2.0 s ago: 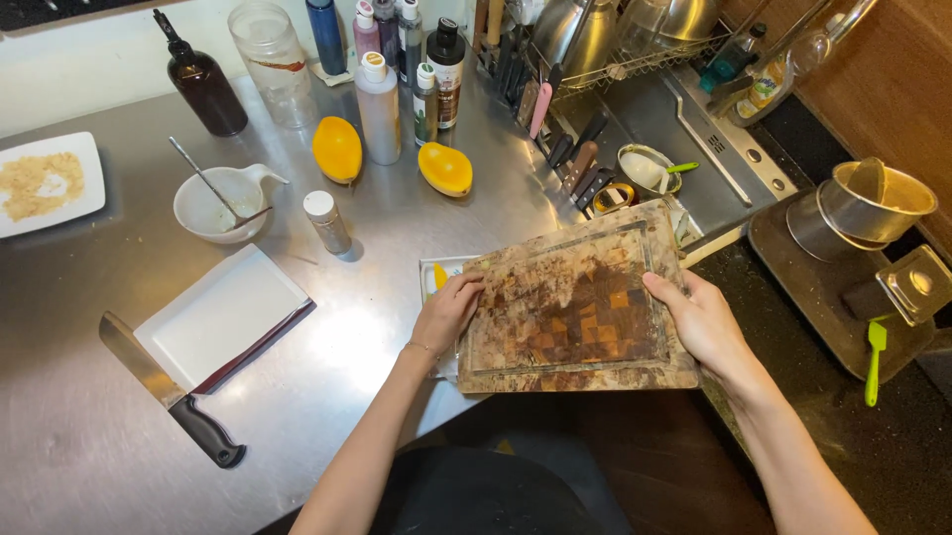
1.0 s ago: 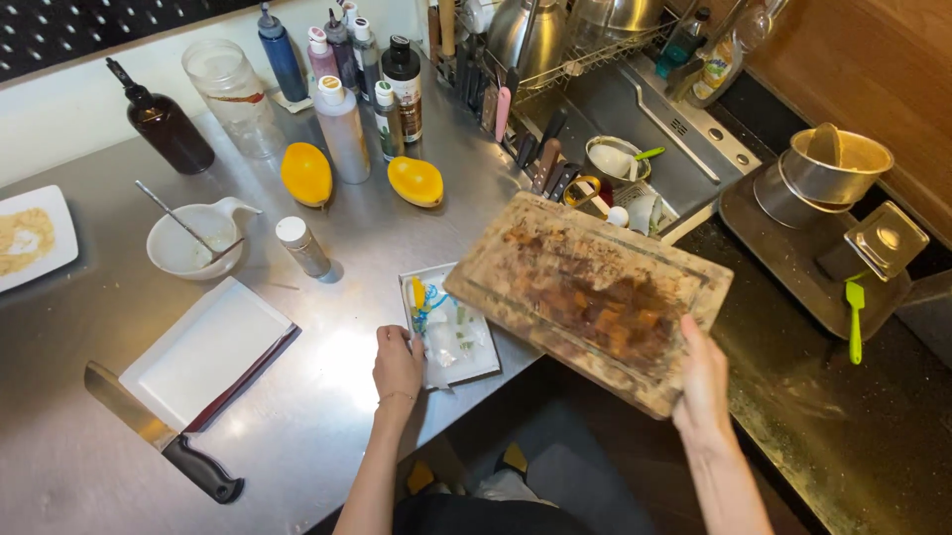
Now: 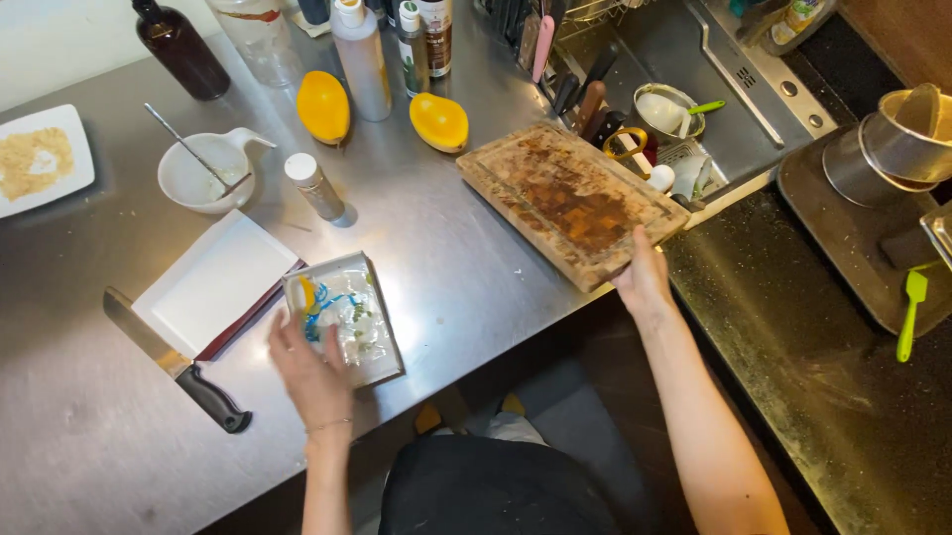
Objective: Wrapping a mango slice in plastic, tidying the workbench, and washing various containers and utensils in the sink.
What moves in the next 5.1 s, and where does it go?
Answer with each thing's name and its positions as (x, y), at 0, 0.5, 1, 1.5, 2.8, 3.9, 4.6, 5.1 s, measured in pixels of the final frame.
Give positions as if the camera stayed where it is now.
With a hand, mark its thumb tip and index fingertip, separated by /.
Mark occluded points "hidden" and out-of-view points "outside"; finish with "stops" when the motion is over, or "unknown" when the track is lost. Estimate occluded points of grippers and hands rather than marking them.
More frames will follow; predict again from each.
worn wooden cutting board: (571, 202) (555, 177) (549, 190) (542, 201) stops
shallow white box with plastic wrap and scraps: (342, 322) (353, 321) (353, 321) (348, 350) (450, 458) outside (557, 457) outside
white cardboard lid with red sides: (217, 285) (217, 285) (217, 285) (217, 285) (217, 285) (217, 320) outside outside
left hand: (333, 326)/(297, 310) (571, 321)/(551, 273) (492, 350)/(464, 325) (315, 377)/(302, 379) (473, 473)/(450, 478) outside (571, 488)/(576, 472) outside
right hand: (642, 224)/(620, 218) (620, 201)/(600, 200) (605, 242)/(603, 270) (466, 314)/(469, 263) (375, 256)/(370, 209) (297, 322)/(288, 311) (674, 523)/(693, 494) outside

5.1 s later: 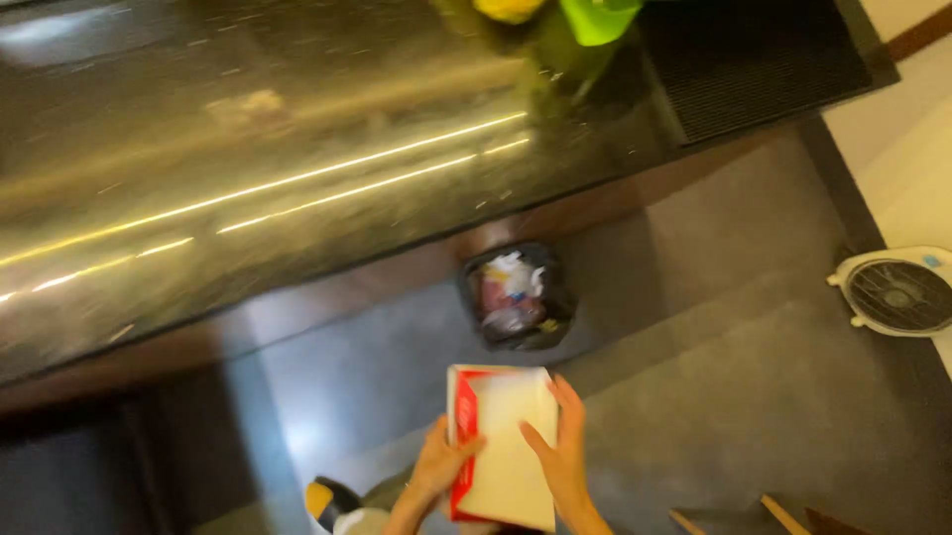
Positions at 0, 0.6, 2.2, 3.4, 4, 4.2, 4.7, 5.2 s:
shallow white box with plastic wrap and scraps: (458, 443) (587, 310) hidden hidden hidden hidden hidden hidden
white cardboard lid with red sides: (506, 446) (562, 307) hidden hidden hidden hidden hidden hidden
left hand: (476, 431)/(464, 415) (521, 386)/(520, 380) unknown
right hand: (523, 424)/(557, 384) (573, 329)/(578, 308) (141, 332)/(121, 313) outside outside outside outside outside

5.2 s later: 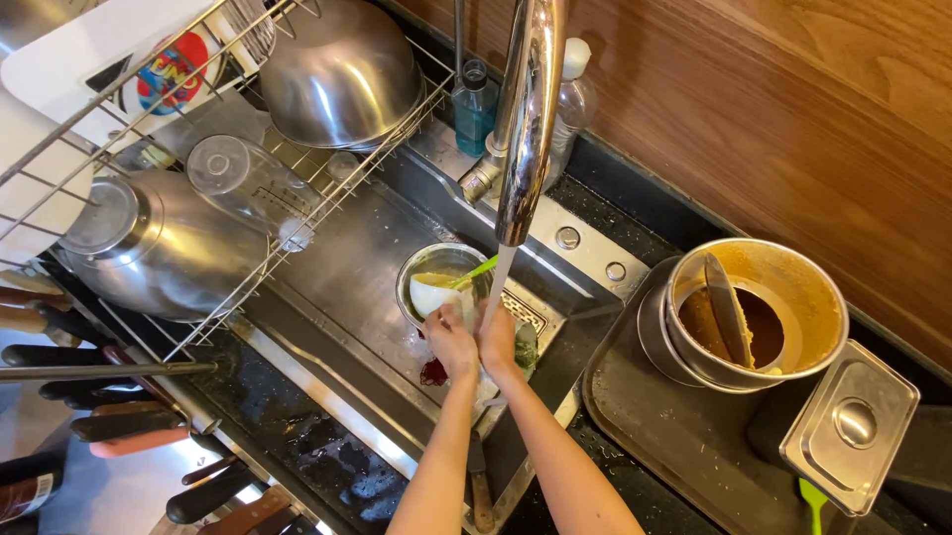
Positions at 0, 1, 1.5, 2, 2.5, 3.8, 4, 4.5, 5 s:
green silicone spatula: (476, 272) (457, 302) (474, 325) (490, 345) (507, 356) (475, 294) (474, 298) (462, 334) (499, 369)
small white plastic cup with handle: (439, 296) (331, 324) (366, 371) stops
chrome faucet handle: (478, 180) (478, 180) (478, 180) (478, 180) (478, 180) (488, 202) (480, 208) (472, 196) (472, 196)
left hand: (454, 306)/(452, 306) (372, 345)/(377, 344) (448, 329)/(463, 333) (488, 306)/(490, 319) (484, 290)/(481, 312) (496, 206)/(441, 129) (490, 215)/(431, 150) (474, 306)/(478, 324) (479, 304)/(480, 320)
right hand: (484, 303)/(479, 313) (464, 308)/(454, 322) (487, 332)/(477, 341) (511, 361)/(511, 355) (528, 387)/(538, 385) (472, 309)/(462, 319) (465, 319)/(457, 319) (487, 357)/(489, 368) (518, 399)/(530, 409)

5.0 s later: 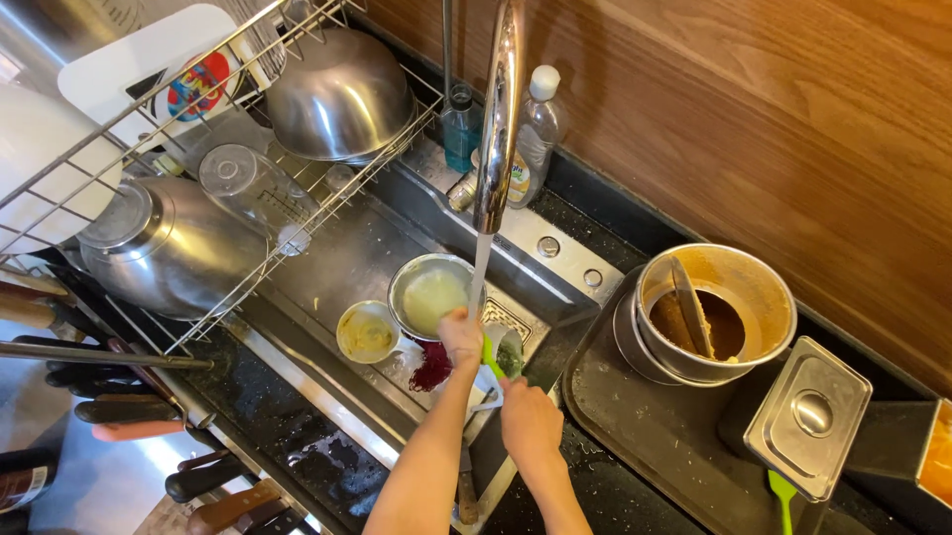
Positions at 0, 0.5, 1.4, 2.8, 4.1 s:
green silicone spatula: (489, 357) (451, 313) (488, 351) (479, 332) (483, 348)
left hand: (474, 302)/(474, 317) (446, 300)/(474, 305) (461, 308)/(484, 317) (483, 306)/(493, 320) (484, 311)/(486, 326)
right hand: (505, 382)/(517, 392) (461, 319)/(456, 320) (507, 376)/(510, 385) (499, 357)/(500, 355) (493, 369)/(500, 371)

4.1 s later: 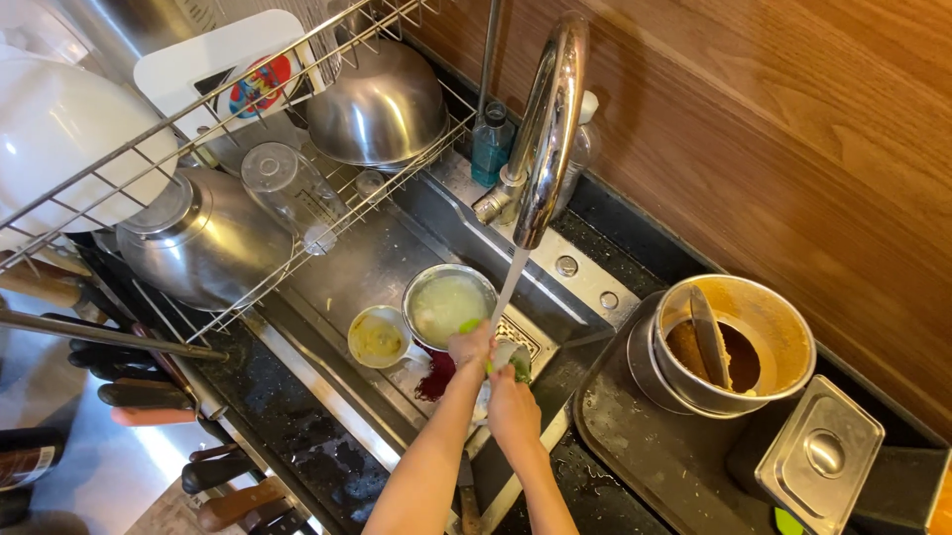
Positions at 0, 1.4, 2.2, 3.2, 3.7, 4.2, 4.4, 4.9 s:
green silicone spatula: (485, 354) (452, 323) (506, 386) (520, 322) (537, 42) hidden outside hidden
small white plastic cup with handle: (379, 336) (379, 336) (379, 336) (330, 294) (390, 294) (452, 295) (438, 299) (465, 258)
left hand: (489, 318)/(490, 333) (453, 316)/(483, 323) (496, 329)/(496, 345) (355, 296)/(376, 310) unknown
right hand: (495, 374)/(501, 376) (467, 336)/(466, 334) (514, 413)/(525, 421) (491, 319)/(488, 316) outside/(534, 31) unknown

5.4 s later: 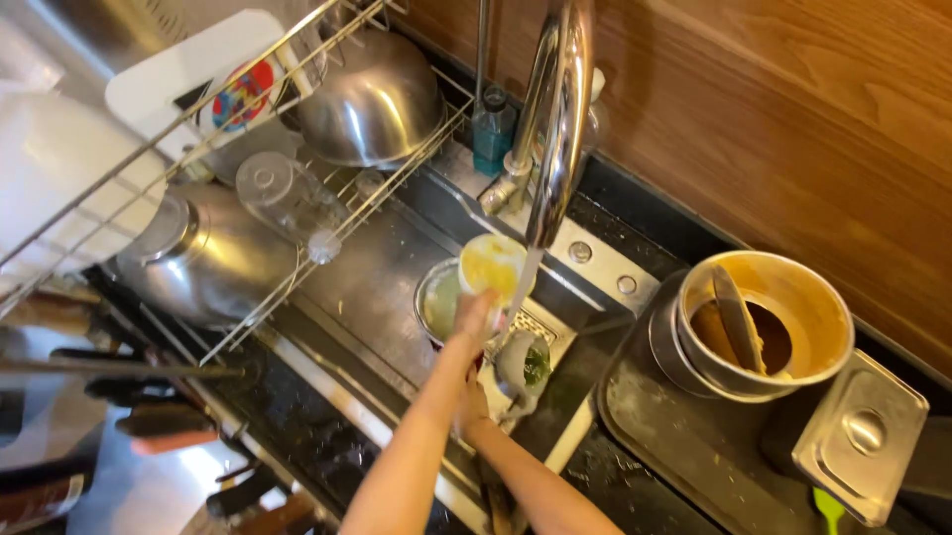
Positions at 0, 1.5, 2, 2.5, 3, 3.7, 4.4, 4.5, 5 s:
small white plastic cup with handle: (495, 269) (482, 316) (465, 339) (471, 294) (458, 297) (468, 307) (478, 293) (472, 285) (489, 305)
dark red scrubbing cloth: hidden hidden (456, 319) (505, 298) (490, 323) (491, 298) (493, 273) (493, 273) (483, 351)
left hand: (497, 291)/(498, 294) (459, 302)/(446, 307) (448, 289)/(454, 324) (474, 294)/(443, 284) (459, 292)/(424, 303) (435, 293)/(435, 308) (471, 286)/(446, 267) (467, 282)/(440, 260) (459, 321)/(457, 276)
right hand: (449, 399)/(444, 386) (453, 332)/(460, 330) (467, 323)/(447, 292) (492, 293)/(500, 292) (473, 312)/(483, 309) (452, 302)/(448, 290) (488, 282)/(495, 272) (480, 280)/(487, 283) (473, 329)/(476, 321)

